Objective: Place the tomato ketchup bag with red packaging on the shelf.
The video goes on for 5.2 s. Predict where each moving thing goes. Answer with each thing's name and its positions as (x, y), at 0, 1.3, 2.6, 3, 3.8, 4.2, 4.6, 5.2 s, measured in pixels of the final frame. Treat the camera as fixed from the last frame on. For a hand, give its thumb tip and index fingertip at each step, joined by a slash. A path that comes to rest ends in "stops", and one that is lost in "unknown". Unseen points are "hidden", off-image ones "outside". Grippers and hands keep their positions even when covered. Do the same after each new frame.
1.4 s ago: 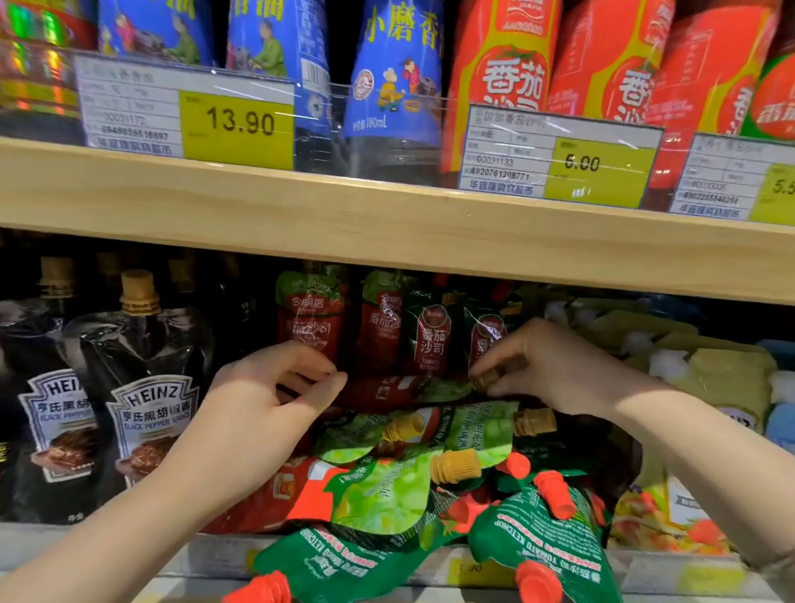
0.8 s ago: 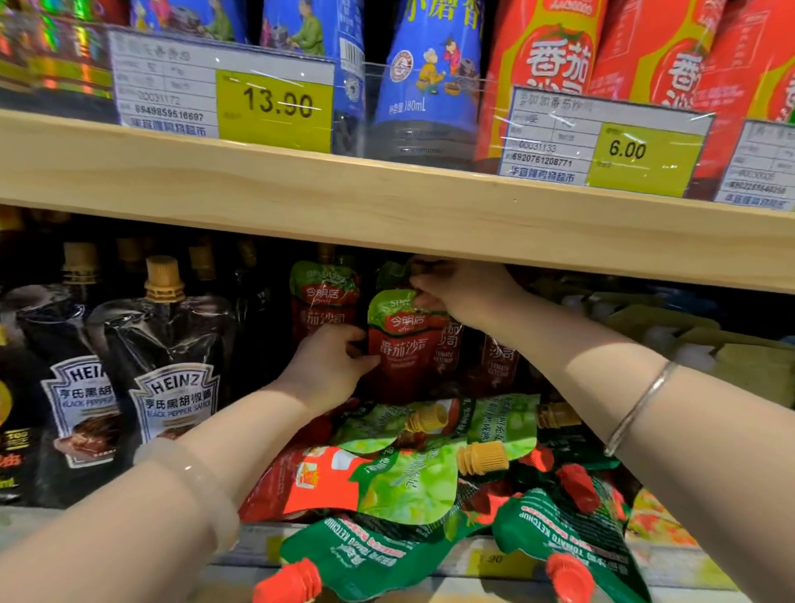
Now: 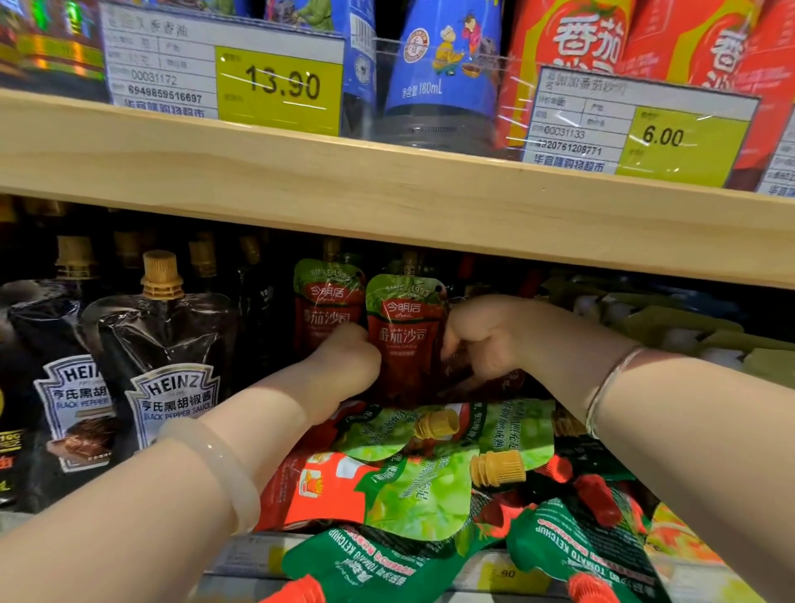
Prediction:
red ketchup pouch with gold cap: (406, 336) (393, 353) (393, 353) (393, 353) (392, 339) (409, 337) stops
red ketchup pouch with gold cap: (360, 434) (351, 432) (331, 345) (337, 342) (323, 343) (324, 335) stops
red ketchup pouch with gold cap: (491, 430) (491, 430) (491, 430) (491, 430) (491, 430) (491, 430) (465, 434) (444, 372)
left hand: (367, 356)/(384, 349) (310, 531)/(345, 487) (313, 365)/(329, 342) (308, 372)/(320, 347) (303, 373)/(302, 346) unknown
right hand: (451, 367)/(424, 352) (442, 427)/(399, 391) (337, 265)/(345, 259) (390, 355)/(367, 365) (407, 331)/(393, 303) (542, 364)/(507, 352) (560, 427)/(527, 400) (481, 299)/(466, 292)

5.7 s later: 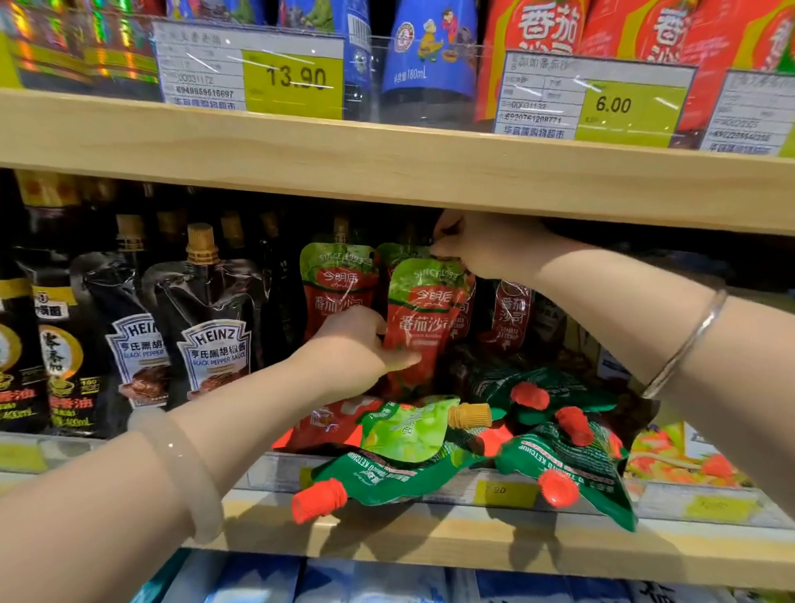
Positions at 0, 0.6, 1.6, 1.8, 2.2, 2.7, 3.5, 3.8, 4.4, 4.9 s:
red ketchup pouch with gold cap: (422, 323) (413, 324) (410, 321) (417, 298) stops
red ketchup pouch with gold cap: (373, 429) (373, 429) (373, 429) (373, 429) (341, 401) (329, 355) (330, 350) (328, 353) (326, 335) (326, 335)
left hand: (423, 346)/(399, 341) (387, 349)/(388, 345) (349, 356)/(355, 321) (309, 373)/(339, 345) (313, 455)/(325, 371) (331, 378)/(329, 343) (317, 341)/(317, 333) (309, 341)/(307, 334) (371, 325)/(368, 333) (512, 401)/(505, 346)
right hand: (426, 242)/(426, 237) (456, 336)/(446, 318) (447, 357)/(430, 331) (473, 443)/(422, 384) (438, 355)/(424, 340) (349, 265)/(355, 250) (377, 371)/(343, 342) (374, 385)/(359, 346) (546, 329)/(513, 313) (611, 425)/(556, 370)

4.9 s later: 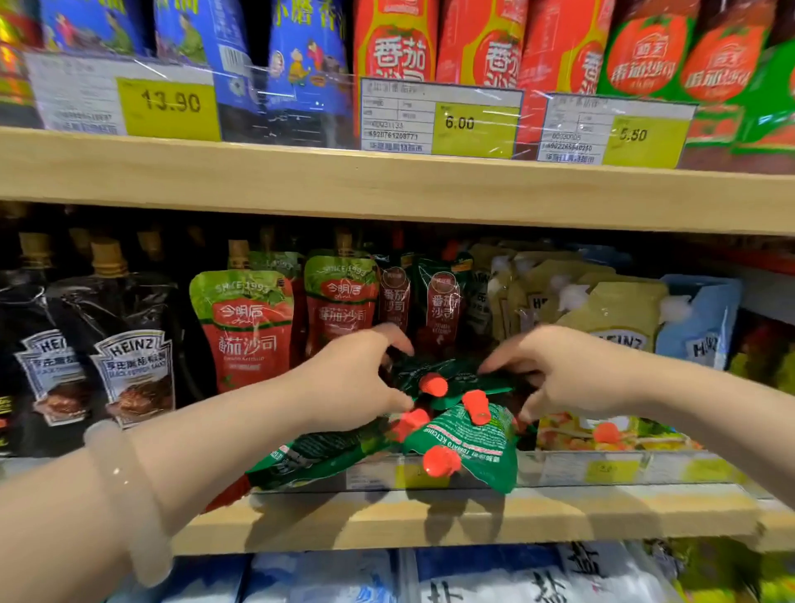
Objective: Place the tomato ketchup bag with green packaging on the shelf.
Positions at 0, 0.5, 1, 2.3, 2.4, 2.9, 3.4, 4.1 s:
green ketchup pouch with red cap: (475, 385) (483, 380) (464, 333) (479, 312) (477, 317) (484, 324) stops
green ketchup pouch with red cap: (425, 375) (432, 376) (391, 353) (398, 381) (398, 381) (398, 381) (398, 381) (397, 355)
left hand: (420, 389)/(418, 339) (451, 384)/(460, 350) (382, 333)/(390, 330) (437, 268)/(441, 261) (433, 273)/(442, 266) (442, 283)/(440, 272) (344, 385)/(364, 374) (346, 404)/(365, 380)
right hand: (509, 404)/(467, 358) (496, 355)/(481, 351) (501, 279)/(494, 277) (500, 254)/(495, 252) (494, 265)/(489, 265) (501, 254)/(498, 246) (444, 368)/(428, 346) (416, 328)/(420, 327)

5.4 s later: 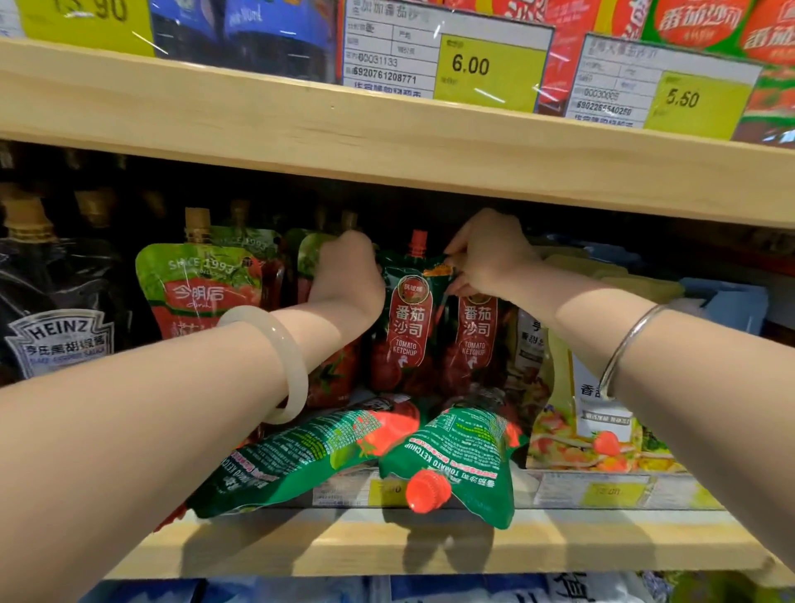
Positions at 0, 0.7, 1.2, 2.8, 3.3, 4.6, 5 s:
green ketchup pouch with red cap: (457, 454) (457, 454) (474, 460) (504, 383) (505, 371) (505, 371) (503, 390)
green ketchup pouch with red cap: (298, 458) (298, 458) (298, 458) (298, 458) (291, 450) (411, 365) (410, 366)
left hand: (368, 265)/(386, 275) (398, 334)/(407, 330) (387, 505)/(396, 441) (479, 280)/(469, 314) (272, 380)/(277, 388) (371, 267)/(370, 264) (390, 291)/(375, 276)
right hand: (447, 262)/(444, 254) (485, 343)/(468, 312) (470, 544)/(468, 490) (549, 287)/(543, 289) (295, 498)/(300, 421) (443, 279)/(452, 288) (500, 279)/(501, 259)

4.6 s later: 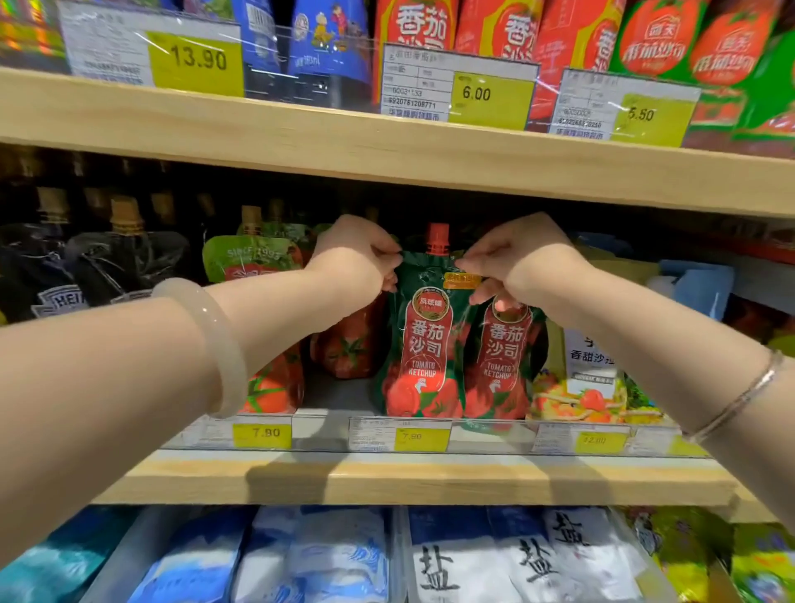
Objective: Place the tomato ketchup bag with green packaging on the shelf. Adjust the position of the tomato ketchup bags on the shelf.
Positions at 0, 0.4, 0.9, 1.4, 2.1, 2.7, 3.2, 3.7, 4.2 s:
red ketchup pouch with gold cap: (348, 323) (348, 323) (348, 323) (348, 323) (348, 323) (325, 313) (336, 299) (328, 305) (329, 327)
green ketchup pouch with red cap: (503, 351) (503, 343) (502, 341) (506, 345) (461, 355) stops
left hand: (394, 254)/(391, 252) (410, 272)/(396, 261) (450, 355)/(428, 315) (436, 362)/(410, 308) (343, 322)/(330, 314) (254, 282)/(245, 277) (291, 299)/(287, 229) (275, 292)/(259, 226) (249, 232)/(265, 227)
right hand: (454, 262)/(461, 268) (500, 261)/(501, 245) (498, 304)/(517, 251) (508, 296)/(509, 260) (453, 313)/(470, 307) (317, 270)/(316, 271) (351, 222)/(344, 238) (336, 225)/(330, 232) (331, 224)/(318, 234)

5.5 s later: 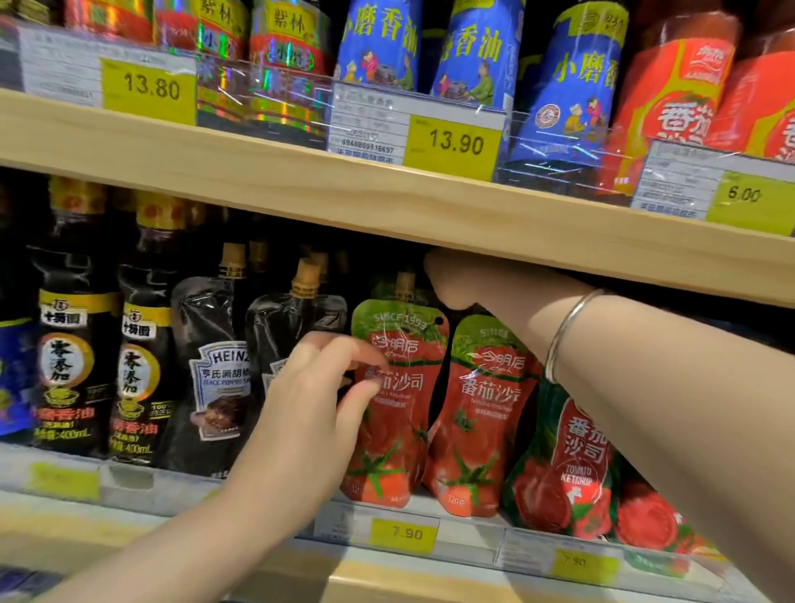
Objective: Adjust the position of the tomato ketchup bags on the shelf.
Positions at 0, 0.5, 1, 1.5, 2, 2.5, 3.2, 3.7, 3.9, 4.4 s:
green ketchup pouch with red cap: (656, 510) (656, 510) (656, 510) (656, 510) (656, 510) (656, 510) (656, 510) (656, 510) (656, 510) (726, 466)
green ketchup pouch with red cap: (571, 454) (571, 454) (571, 454) (571, 454) (571, 454) (571, 454) (571, 454) (569, 431) stops
left hand: (386, 368)/(406, 365) (357, 403)/(369, 404) (379, 402)/(389, 403) (373, 425)/(375, 405) (376, 457)/(369, 428) (385, 506)/(380, 459) (480, 425)/(476, 440) (562, 505)/(507, 466) (595, 502)/(517, 468) (620, 514)/(538, 465)

